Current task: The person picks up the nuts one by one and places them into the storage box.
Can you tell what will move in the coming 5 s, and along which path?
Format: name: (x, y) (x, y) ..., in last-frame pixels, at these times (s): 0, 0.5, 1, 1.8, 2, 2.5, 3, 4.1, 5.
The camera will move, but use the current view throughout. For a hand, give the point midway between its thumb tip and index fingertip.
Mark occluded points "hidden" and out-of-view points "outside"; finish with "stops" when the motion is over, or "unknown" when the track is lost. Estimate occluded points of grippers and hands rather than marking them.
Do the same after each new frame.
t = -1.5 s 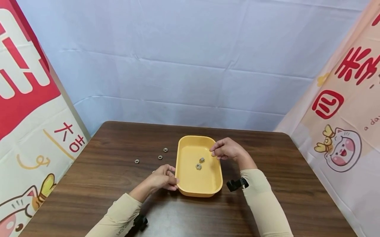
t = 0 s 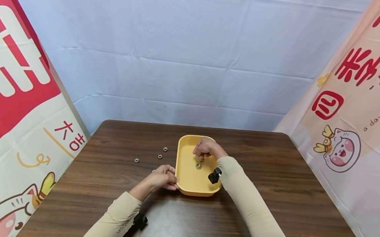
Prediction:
tiny metal nut: (194, 153) (194, 157) (194, 162) stops
right hand: (200, 154) (205, 155) (205, 155) (201, 160) (203, 160) (209, 163) (216, 163) (225, 168) (223, 175)

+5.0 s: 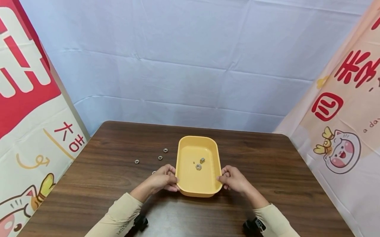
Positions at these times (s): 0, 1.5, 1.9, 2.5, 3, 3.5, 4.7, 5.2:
left hand: (182, 177) (172, 178) (169, 177) (164, 176) (159, 176) stops

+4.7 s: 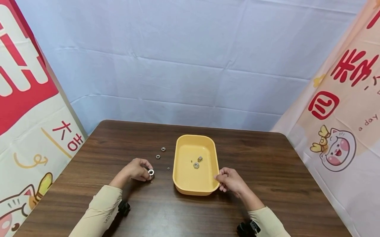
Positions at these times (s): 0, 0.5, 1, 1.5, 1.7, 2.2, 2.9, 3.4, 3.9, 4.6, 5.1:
large silver hex nut: (151, 172) (153, 172) (157, 171) (163, 169) (165, 168) (170, 165) (178, 162) (183, 159) hidden hidden hidden
left hand: (155, 175) (157, 174) (161, 173) (166, 172) (169, 170) (174, 166) (182, 162) (186, 159) (189, 161) (191, 160) (191, 164)

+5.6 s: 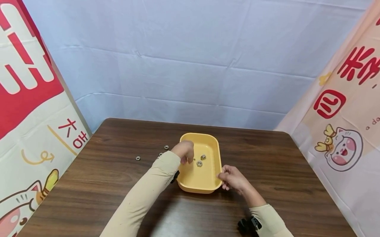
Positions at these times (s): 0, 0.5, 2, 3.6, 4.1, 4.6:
left hand: (194, 156) (206, 163) (192, 161) (173, 165) (167, 168) (161, 172)

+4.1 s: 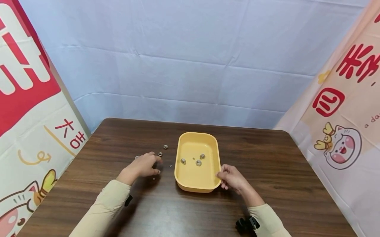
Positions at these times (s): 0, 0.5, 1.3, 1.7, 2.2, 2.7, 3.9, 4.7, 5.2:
small metal nut: (154, 179) (154, 179) (154, 179) (154, 179) (155, 179) (155, 177) (158, 166) (172, 161) (176, 159)
left hand: (166, 168) (159, 172) (157, 179) (158, 180) (159, 180) (158, 179) (160, 166) (175, 161) (180, 160)

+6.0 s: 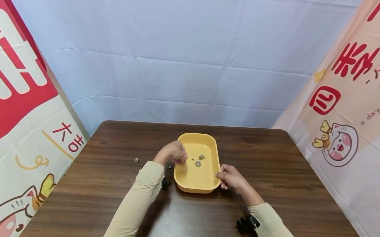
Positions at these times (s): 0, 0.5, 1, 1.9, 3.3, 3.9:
small metal nut: (186, 160) hidden hidden (185, 174) stops

